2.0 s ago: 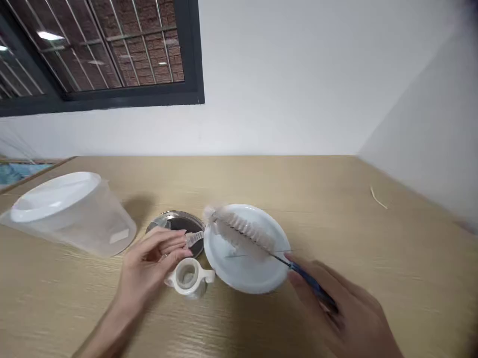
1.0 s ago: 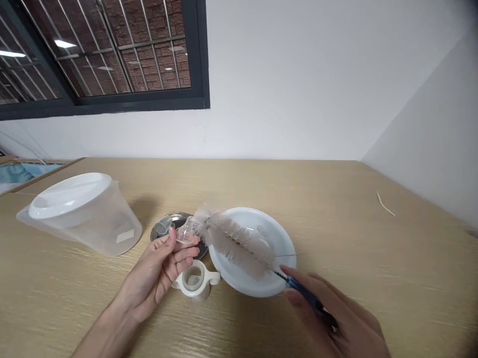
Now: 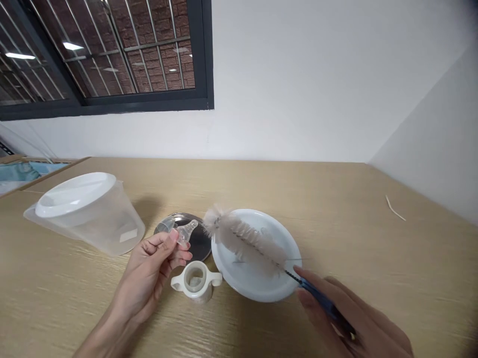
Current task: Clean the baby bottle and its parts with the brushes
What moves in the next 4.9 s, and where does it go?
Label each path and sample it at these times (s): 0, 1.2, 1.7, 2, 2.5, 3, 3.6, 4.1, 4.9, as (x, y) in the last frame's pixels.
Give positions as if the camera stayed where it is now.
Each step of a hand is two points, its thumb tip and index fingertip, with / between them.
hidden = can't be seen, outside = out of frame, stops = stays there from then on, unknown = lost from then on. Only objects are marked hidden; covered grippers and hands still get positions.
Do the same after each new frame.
large white bottle brush with blue handle: (273, 263) hidden (315, 243) (344, 256) (344, 267) (339, 263) (351, 259) (343, 256) (294, 267)
clear silicone bottle nipple: (185, 233) (181, 232) (180, 240) (214, 277) (216, 275) (218, 278) (216, 275) (216, 276) (237, 326)
left hand: (183, 232)/(185, 244) (177, 228)/(189, 230) (174, 233)/(194, 242) (212, 265)/(228, 274) (219, 276)/(233, 279) (219, 277)/(231, 282) (218, 273)/(233, 279) (220, 278)/(232, 280) (225, 294)/(252, 321)

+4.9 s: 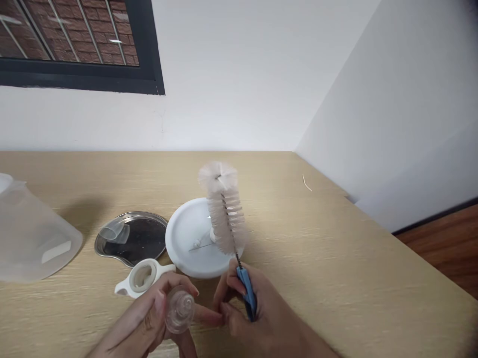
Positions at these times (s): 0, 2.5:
large white bottle brush with blue handle: (233, 243) (260, 228)
clear silicone bottle nipple: (180, 310) (147, 296)
left hand: (167, 285)/(197, 300) (119, 276)/(159, 273)
right hand: (227, 317)/(233, 304) (232, 285)/(255, 286)

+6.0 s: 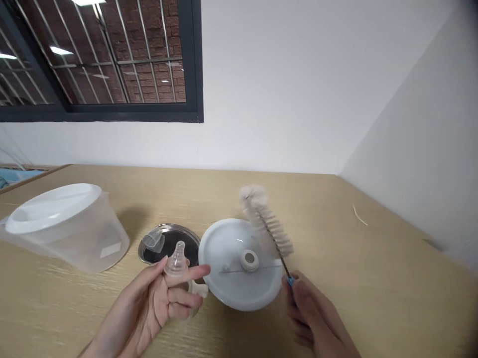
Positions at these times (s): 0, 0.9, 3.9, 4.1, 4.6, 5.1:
large white bottle brush with blue handle: hidden (333, 278) (258, 260) (266, 253) (277, 248) (309, 221)
clear silicone bottle nipple: (178, 261) (205, 291) (160, 234) (165, 237) (174, 239) (174, 239)
left hand: (177, 260)/(192, 269) (200, 283)/(226, 292) (160, 243)/(157, 231) (165, 241)/(165, 233) (166, 236)/(167, 229) (170, 230)/(162, 238)

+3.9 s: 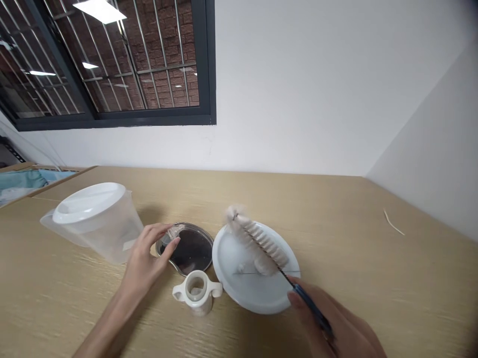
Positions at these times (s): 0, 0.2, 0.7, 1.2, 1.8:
large white bottle brush with blue handle: (273, 262) (282, 255) (294, 251) (329, 223) (354, 223)
clear silicone bottle nipple: (176, 232) (180, 235) (188, 237) (188, 237) hidden
left hand: (176, 240)/(173, 228) (180, 239)/(180, 231) (181, 234)/(182, 227) (186, 227)/(178, 235) (257, 238)/(264, 234)
right hand: (295, 298)/(287, 282) (302, 293)/(295, 282) (313, 285)/(304, 278) (352, 261)/(340, 264) (369, 252)/(356, 255)

